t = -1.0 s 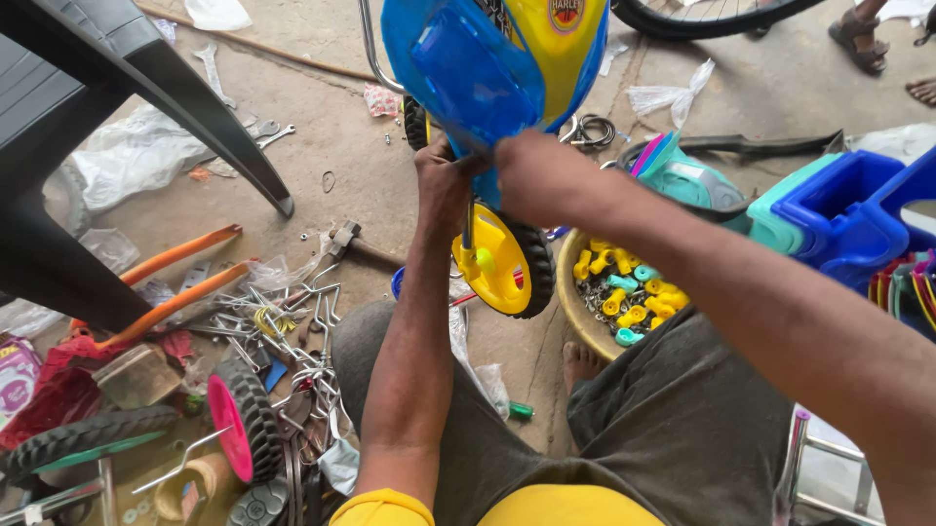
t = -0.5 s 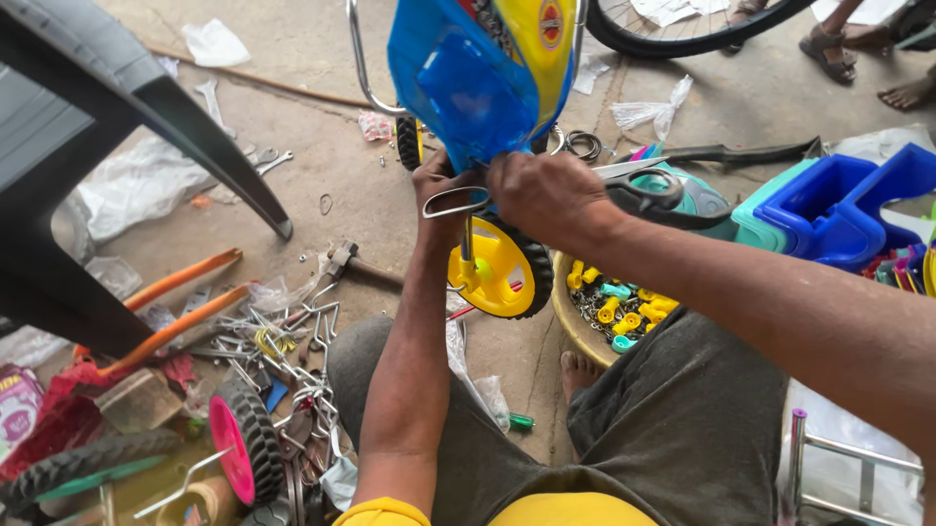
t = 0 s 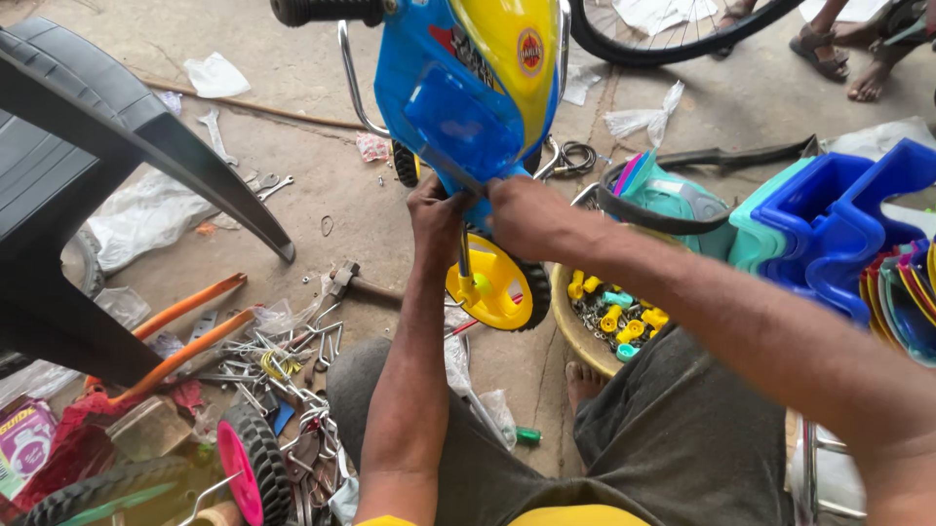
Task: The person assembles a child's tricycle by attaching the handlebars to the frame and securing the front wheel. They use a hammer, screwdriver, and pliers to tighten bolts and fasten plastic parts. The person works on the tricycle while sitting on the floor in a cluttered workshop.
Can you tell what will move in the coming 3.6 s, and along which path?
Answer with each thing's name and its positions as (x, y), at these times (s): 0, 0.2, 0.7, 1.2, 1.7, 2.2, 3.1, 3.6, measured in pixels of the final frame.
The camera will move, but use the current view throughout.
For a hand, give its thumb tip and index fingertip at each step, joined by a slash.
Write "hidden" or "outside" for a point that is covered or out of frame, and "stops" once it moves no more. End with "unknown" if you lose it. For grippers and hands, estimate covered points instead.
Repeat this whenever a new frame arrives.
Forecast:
blue and yellow child's tricycle: (471, 129) (474, 119) (472, 129) (472, 128) (467, 128) (484, 169) (448, 220) (448, 220)
metal pliers with looped handles: (465, 178) (469, 217) (498, 164) (470, 193) (545, 205) (527, 371) (532, 339) (532, 339)
left hand: (474, 188)/(469, 175) (473, 182)/(471, 176) (472, 185)/(470, 171) (477, 185)/(475, 175) (475, 189)/(473, 173) (494, 221)/(486, 207) (547, 330)/(543, 315) (581, 319)/(582, 302)
right hand: (494, 217)/(498, 204) (507, 199)/(509, 188) (486, 203)/(495, 198) (495, 215)/(495, 204) (523, 211)/(527, 214) (535, 316)/(527, 326) (592, 336)/(586, 312) (665, 297)/(654, 299)

